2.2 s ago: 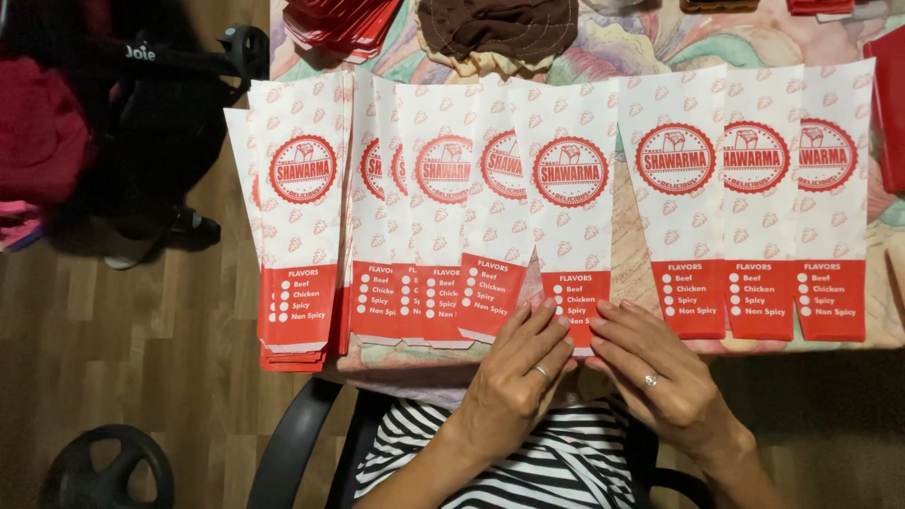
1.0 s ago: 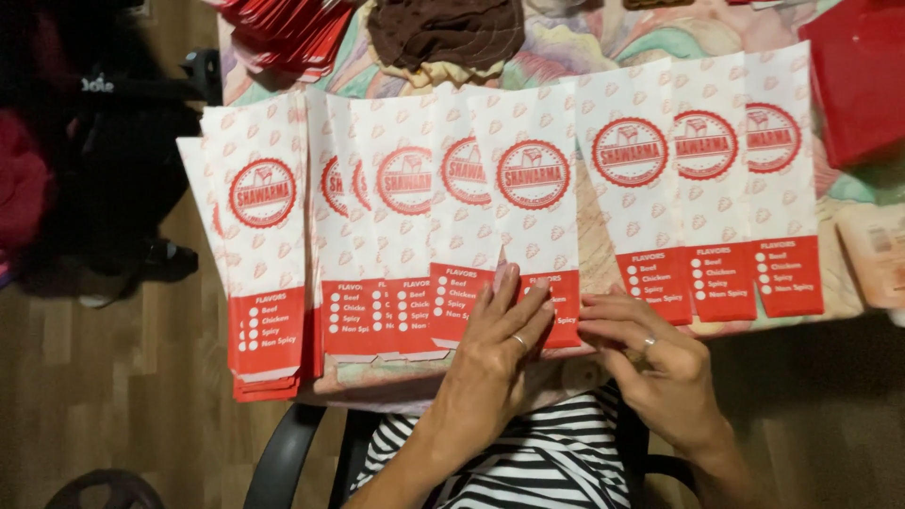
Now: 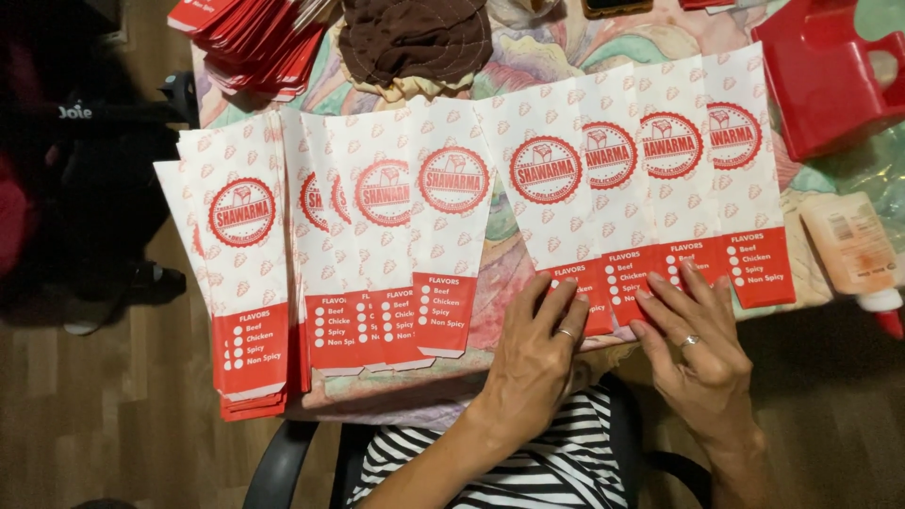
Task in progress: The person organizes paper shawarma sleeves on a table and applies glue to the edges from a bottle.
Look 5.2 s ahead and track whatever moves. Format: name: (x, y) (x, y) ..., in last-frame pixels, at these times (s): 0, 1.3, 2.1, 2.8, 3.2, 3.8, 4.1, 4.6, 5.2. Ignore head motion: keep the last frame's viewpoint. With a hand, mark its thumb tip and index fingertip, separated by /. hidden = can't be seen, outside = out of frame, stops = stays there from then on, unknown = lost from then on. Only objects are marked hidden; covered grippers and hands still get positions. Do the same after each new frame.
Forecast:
red and white shawarma sleeve: (451, 223) (491, 217) (490, 215) (492, 218) (493, 217) (496, 220) (487, 225) stops
left hand: (593, 349)/(580, 295) (501, 332)/(510, 295) (516, 347)/(510, 322) (510, 339)/(506, 327) (507, 332)/(509, 317) (493, 350)/(512, 300) (493, 347)/(514, 298) (527, 338)/(520, 301) (537, 338)/(522, 297)
right hand: (641, 321)/(641, 297) (573, 335)/(564, 302) (534, 348)/(522, 320) (534, 341)/(534, 331) (542, 327)/(531, 321) (581, 329)/(582, 298) (576, 322)/(580, 289) (639, 305)/(636, 292) (579, 334)/(581, 330)

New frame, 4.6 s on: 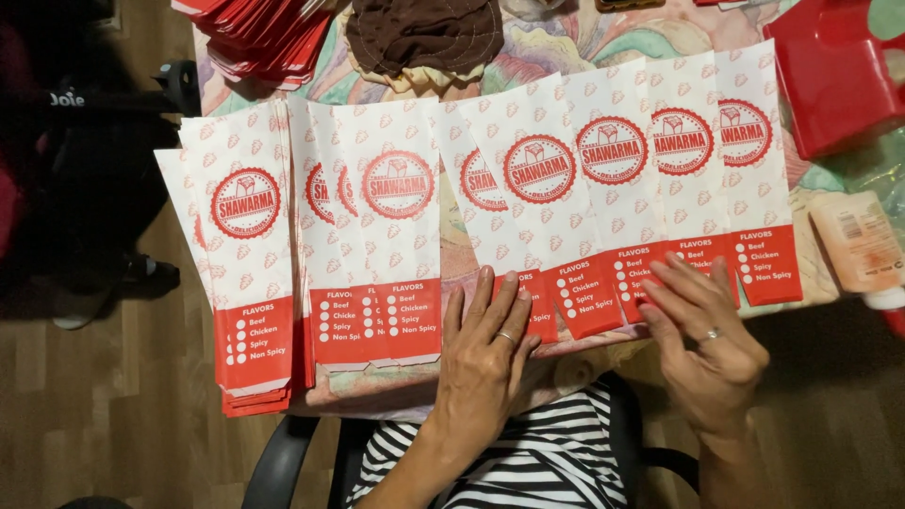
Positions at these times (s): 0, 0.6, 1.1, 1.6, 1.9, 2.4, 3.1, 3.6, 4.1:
red and white shawarma sleeve: (403, 229) (403, 229) (403, 229) (431, 226) (438, 224) (437, 223) (438, 227) (436, 227) (444, 228)
left hand: (535, 334)/(528, 296) (544, 334)/(530, 293) (543, 337)/(524, 294) (469, 317)/(450, 272) (496, 309)/(463, 267) (476, 359)/(461, 321) (469, 364)/(464, 345) (469, 347)/(453, 330) (468, 364)/(466, 324)
right hand: (648, 302)/(646, 288) (588, 330)/(589, 326) (589, 334)/(588, 328) (544, 345)/(537, 309) (536, 344)/(524, 311) (493, 362)/(474, 326) (490, 363)/(481, 342) (481, 341)/(478, 335) (534, 344)/(529, 312)

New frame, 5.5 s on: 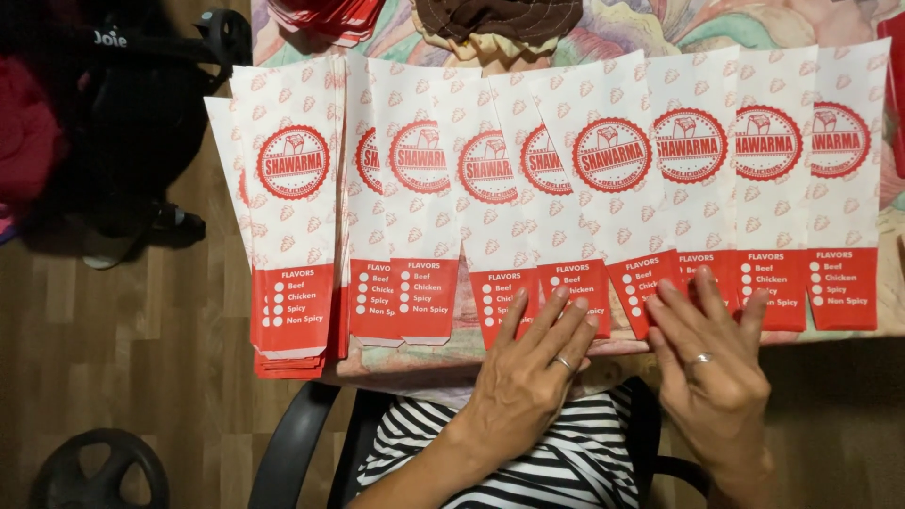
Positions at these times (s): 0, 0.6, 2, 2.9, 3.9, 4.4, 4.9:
left hand: (586, 359)/(596, 321) (592, 357)/(592, 326) (599, 356)/(597, 320) (645, 367)/(659, 319) (634, 368)/(663, 318) (437, 342)/(435, 295) (423, 356)/(401, 315)
right hand: (652, 327)/(649, 302) (681, 336)/(654, 305) (637, 334)/(642, 328) (696, 336)/(701, 306) (777, 323)/(786, 304) (568, 344)/(564, 311) (450, 371)/(433, 339)

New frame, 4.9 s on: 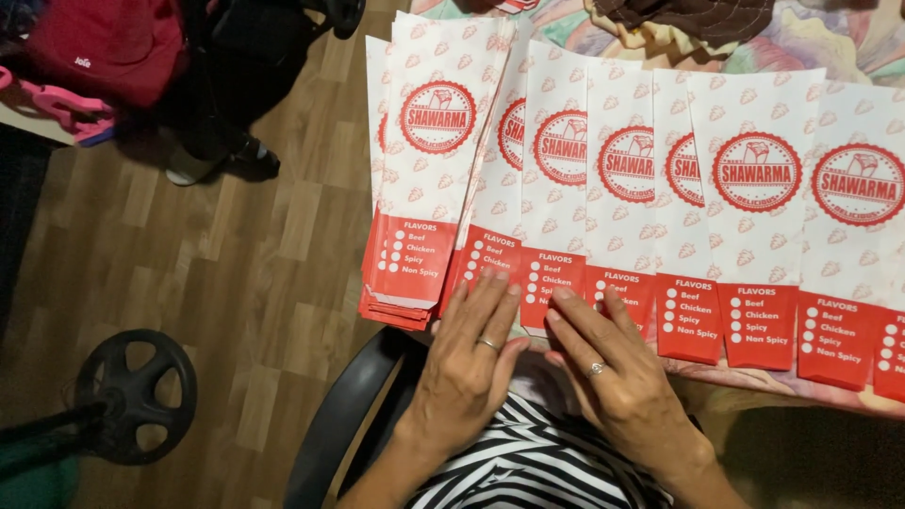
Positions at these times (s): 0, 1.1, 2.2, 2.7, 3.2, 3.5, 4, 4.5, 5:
left hand: (523, 335)/(518, 289) (542, 346)/(543, 312) (536, 327)/(544, 315) (492, 338)/(498, 320) (459, 315)/(478, 284) (469, 323)/(479, 294) (458, 320)/(473, 306) (481, 310)/(475, 299) (475, 306)/(482, 292)
right hand: (551, 357)/(547, 320) (559, 354)/(561, 322) (574, 338)/(570, 326) (590, 333)/(573, 312) (499, 342)/(500, 304) (501, 343)/(500, 316) (502, 338)/(505, 325) (502, 321)/(503, 317) (498, 318)/(501, 302)

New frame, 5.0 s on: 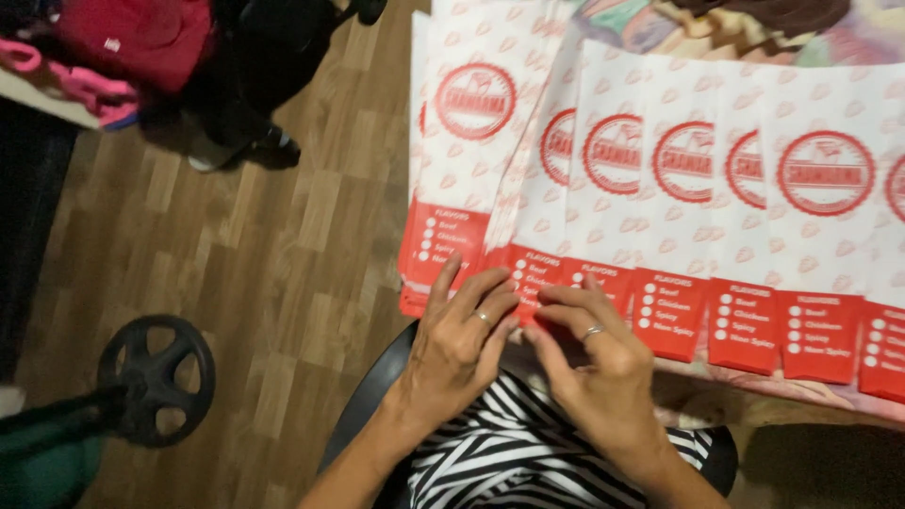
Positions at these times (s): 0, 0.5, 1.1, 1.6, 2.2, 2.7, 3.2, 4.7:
red and white shawarma sleeve: (549, 197) (551, 185) (520, 169) stops
left hand: (508, 312)/(516, 297) (501, 328)/(533, 300) (562, 350)/(606, 328) outside outside outside outside outside
right hand: (532, 325)/(536, 309) (573, 336)/(551, 301) outside outside outside outside outside outside

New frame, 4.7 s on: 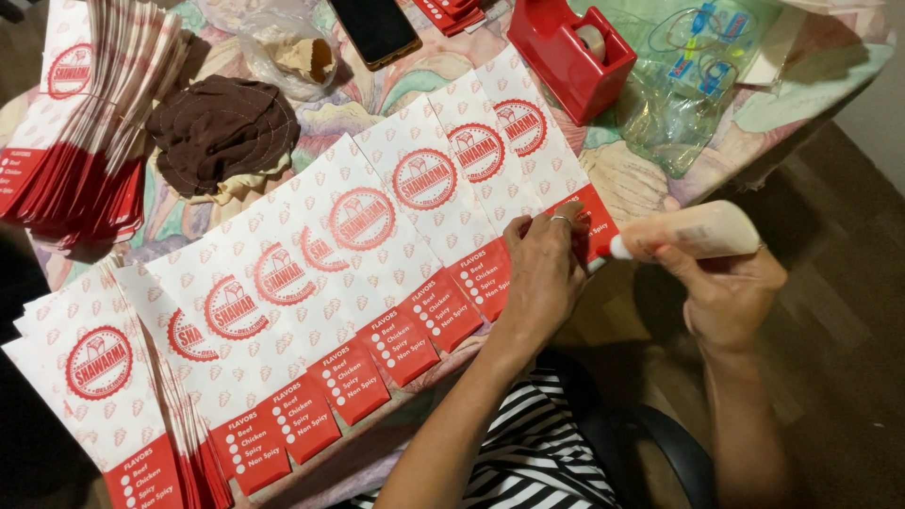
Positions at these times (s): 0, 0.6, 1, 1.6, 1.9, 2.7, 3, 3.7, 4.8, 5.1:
glue bottle with red nozzle: (684, 233) (700, 227) (731, 234) (632, 249) (625, 253) (645, 247) (626, 250) (670, 237) (579, 263) (551, 281)
left hand: (596, 258)/(584, 211) (566, 257)/(586, 208) (554, 239)/(549, 211) (556, 288)/(533, 243) (543, 300)/(530, 241) (533, 274)/(527, 243) (559, 280)/(521, 238) (560, 279)/(532, 234) (485, 323)/(471, 258) (491, 324)/(471, 260)
right hand: (659, 242)/(688, 228) (677, 230)/(706, 222) (712, 243)/(738, 221) (612, 264)/(635, 248) (602, 266)/(617, 255) (622, 256)/(643, 246) (604, 262)/(626, 246) (648, 246)/(673, 232) (549, 282)/(546, 267) (533, 305)/(547, 282)

